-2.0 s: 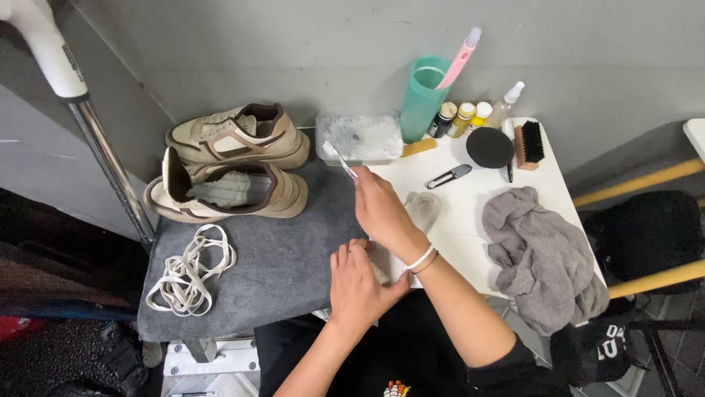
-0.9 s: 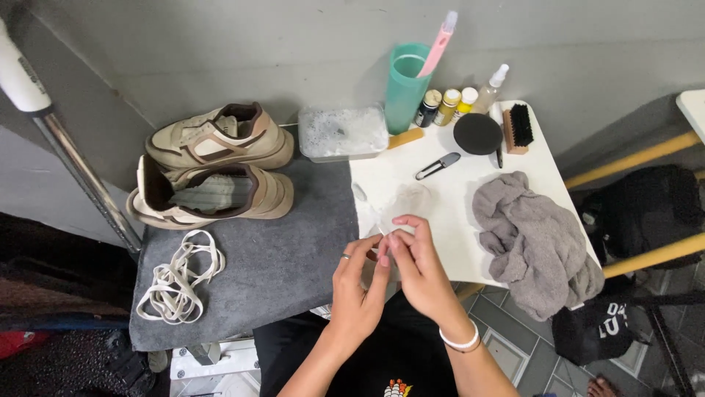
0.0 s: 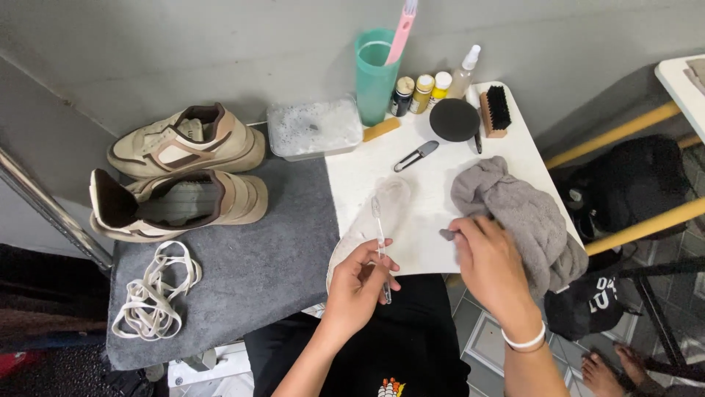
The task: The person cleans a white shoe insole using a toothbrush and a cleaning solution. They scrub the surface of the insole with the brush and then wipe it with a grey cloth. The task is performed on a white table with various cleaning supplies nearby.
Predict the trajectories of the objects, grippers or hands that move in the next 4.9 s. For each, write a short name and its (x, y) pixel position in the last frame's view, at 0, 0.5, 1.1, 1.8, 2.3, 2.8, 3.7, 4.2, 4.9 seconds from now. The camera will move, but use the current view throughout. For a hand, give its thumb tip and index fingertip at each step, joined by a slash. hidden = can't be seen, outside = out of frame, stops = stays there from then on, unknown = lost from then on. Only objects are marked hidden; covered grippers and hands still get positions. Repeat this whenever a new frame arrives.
white shoe insole: (366, 228) (366, 228) (366, 228) (366, 228) (366, 228) (366, 228) (360, 272) (361, 250) (358, 247)
clear-handled toothbrush: (381, 245) (408, 237) (411, 241) (413, 241) (414, 246) (365, 258) (415, 250) (406, 207) (383, 243)
grey cloth: (520, 221) (501, 230) (502, 232) (502, 231) (503, 230) (502, 227) (510, 229) stops
left hand: (388, 260)/(392, 244) (411, 257)/(419, 266) (413, 262)/(416, 285) (409, 259)/(423, 271) (406, 254)/(420, 277) (359, 272)/(380, 279) (365, 304)/(340, 272) (364, 293)/(333, 256) (365, 292)/(331, 254)
right hand: (461, 239)/(452, 232) (409, 244)/(420, 232) (410, 240)/(411, 237) (417, 241)/(428, 266) (433, 236)/(427, 238) (511, 228)/(516, 206) (424, 273)/(418, 261) (434, 229)/(409, 203) (407, 256)/(385, 240)

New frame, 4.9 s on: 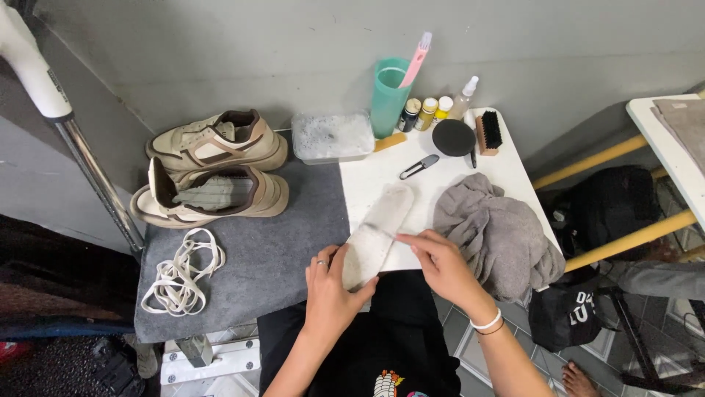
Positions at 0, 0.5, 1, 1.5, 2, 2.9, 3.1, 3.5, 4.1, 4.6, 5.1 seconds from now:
white shoe insole: (376, 235) (375, 233) (392, 223) (357, 198) (350, 211) (346, 201) (348, 198) (347, 197) (345, 196) (347, 195) (362, 205)
clear-handled toothbrush: (394, 236) (419, 225) (420, 161) (431, 190) (317, 183) stops
grey cloth: (499, 234) (499, 234) (499, 234) (499, 234) (499, 234) (494, 229) (480, 226) (471, 224) (470, 227) (472, 227) (480, 223)
small black thread snips: (419, 167) (419, 167) (419, 167) (419, 167) (419, 167) (419, 167) (419, 167) (419, 160) (418, 158) (416, 152) (416, 152)
left hand: (374, 280)/(346, 246) (373, 277)/(346, 237) (382, 266)/(371, 237) (337, 233)/(326, 214) (351, 248)/(327, 220) (335, 239)/(323, 217) (332, 237)/(322, 216) (331, 238)/(319, 217) (330, 240)/(317, 217) (332, 239)/(319, 217) (355, 249)/(330, 218)
right hand: (414, 249)/(395, 234) (431, 237)/(417, 221) (432, 174)/(420, 155) (439, 209)/(432, 190) (320, 181)/(315, 181) (428, 238)/(423, 232) (394, 201)/(389, 196) (363, 201)/(360, 198) (381, 218)/(384, 216) (395, 237)/(394, 235) (409, 239)/(411, 231)

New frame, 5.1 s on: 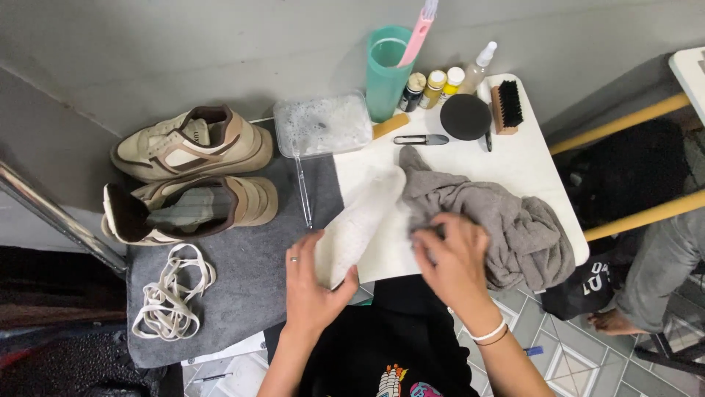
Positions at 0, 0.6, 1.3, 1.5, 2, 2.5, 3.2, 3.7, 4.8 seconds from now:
white shoe insole: (358, 225) (385, 223) (383, 229) (392, 222) (381, 232) (392, 220) (376, 227) (379, 221) (383, 214)
clear-handled toothbrush: (302, 190) (302, 190) (302, 190) (302, 190) (302, 190) (302, 190) (302, 190) (309, 169) (392, 154)
grey cloth: (496, 226) (496, 237) (491, 236) (498, 229) (486, 232) (500, 225) (521, 218) stops
left hand: (353, 268)/(324, 235) (382, 272)/(358, 228) (387, 268)/(360, 231) (388, 268)/(360, 231) (387, 268)/(361, 231) (387, 266)/(359, 229) (380, 267)/(345, 231) (381, 275)/(344, 237) (380, 247)/(363, 206)
right hand: (415, 248)/(416, 239) (405, 233)/(409, 227) (408, 188)/(414, 188) (444, 167)/(448, 171) (394, 203)/(396, 200) (473, 186)/(488, 166) (386, 208)/(384, 191) (311, 176)/(314, 193) (409, 168)/(393, 155)

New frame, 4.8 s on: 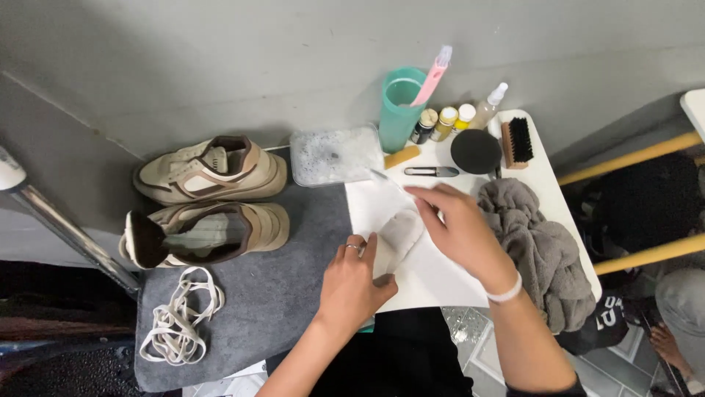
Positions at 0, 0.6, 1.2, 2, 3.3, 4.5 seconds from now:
clear-handled toothbrush: (403, 189) (424, 239) (423, 240) (428, 227) (422, 242) (442, 240)
right hand: (419, 203)/(404, 190) (439, 258)/(426, 243) (438, 257)/(425, 247) (446, 240)/(429, 227) (437, 256)/(427, 254) (455, 255)/(445, 248)

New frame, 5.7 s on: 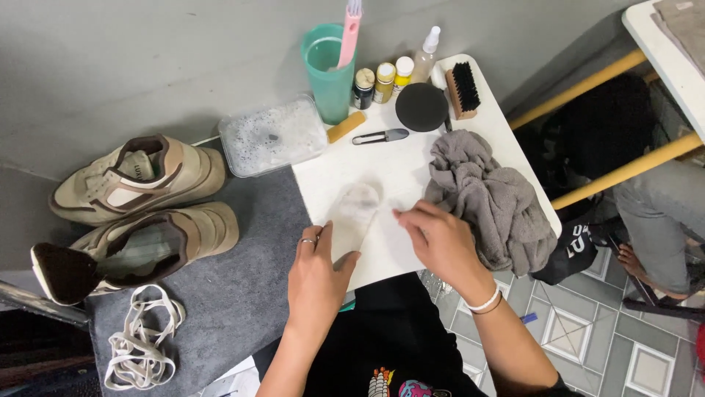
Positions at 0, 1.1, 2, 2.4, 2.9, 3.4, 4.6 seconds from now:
clear-handled toothbrush: (391, 212) (386, 196) (383, 199) (380, 196) (385, 207) stops
right hand: (403, 221)/(402, 228) (403, 207)/(396, 211) (396, 211)/(391, 214) (393, 208)/(385, 209) (398, 222)/(397, 224) (383, 214)/(378, 202) (407, 220)/(389, 206)

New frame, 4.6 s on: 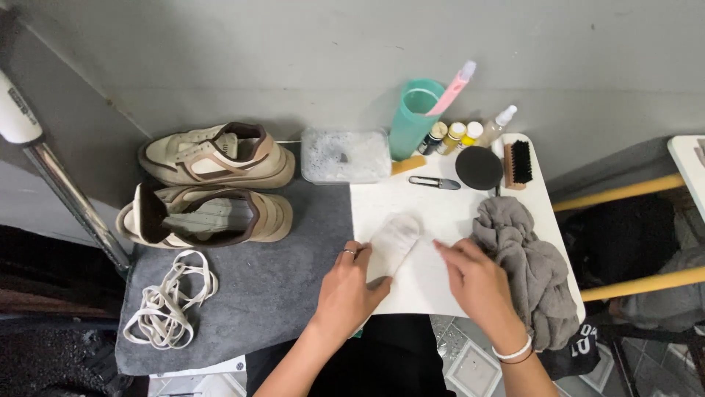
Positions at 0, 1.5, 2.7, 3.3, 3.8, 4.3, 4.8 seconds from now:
clear-handled toothbrush: (431, 240) (419, 237) (427, 238) (433, 239) (438, 246) (434, 258) (439, 249)
right hand: (449, 261)/(434, 244) (430, 251)/(420, 248) (434, 250)/(432, 253) (442, 253)/(437, 252) (448, 260)/(440, 264) (442, 272)/(434, 278) (448, 263)/(442, 265)

